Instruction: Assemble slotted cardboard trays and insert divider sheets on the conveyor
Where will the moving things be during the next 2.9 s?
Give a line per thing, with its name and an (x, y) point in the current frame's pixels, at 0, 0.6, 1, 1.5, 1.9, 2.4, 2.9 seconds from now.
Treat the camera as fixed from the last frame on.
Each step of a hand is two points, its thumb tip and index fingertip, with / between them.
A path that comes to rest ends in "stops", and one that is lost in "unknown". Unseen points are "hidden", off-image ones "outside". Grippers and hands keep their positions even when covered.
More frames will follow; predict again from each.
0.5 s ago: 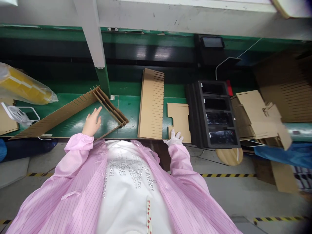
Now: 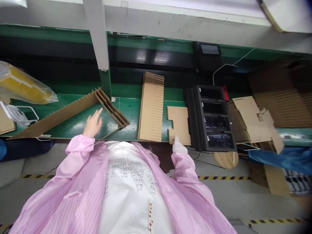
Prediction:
notched cardboard divider sheet: (179, 124) (180, 122) (179, 122) (184, 115) (156, 113) (116, 104) (104, 109)
left hand: (101, 119)/(103, 109) (101, 119)/(103, 110) (100, 120)/(102, 111) (103, 120)/(106, 112) (123, 125)/(125, 116) (111, 132)/(108, 121) (113, 137)/(115, 133)

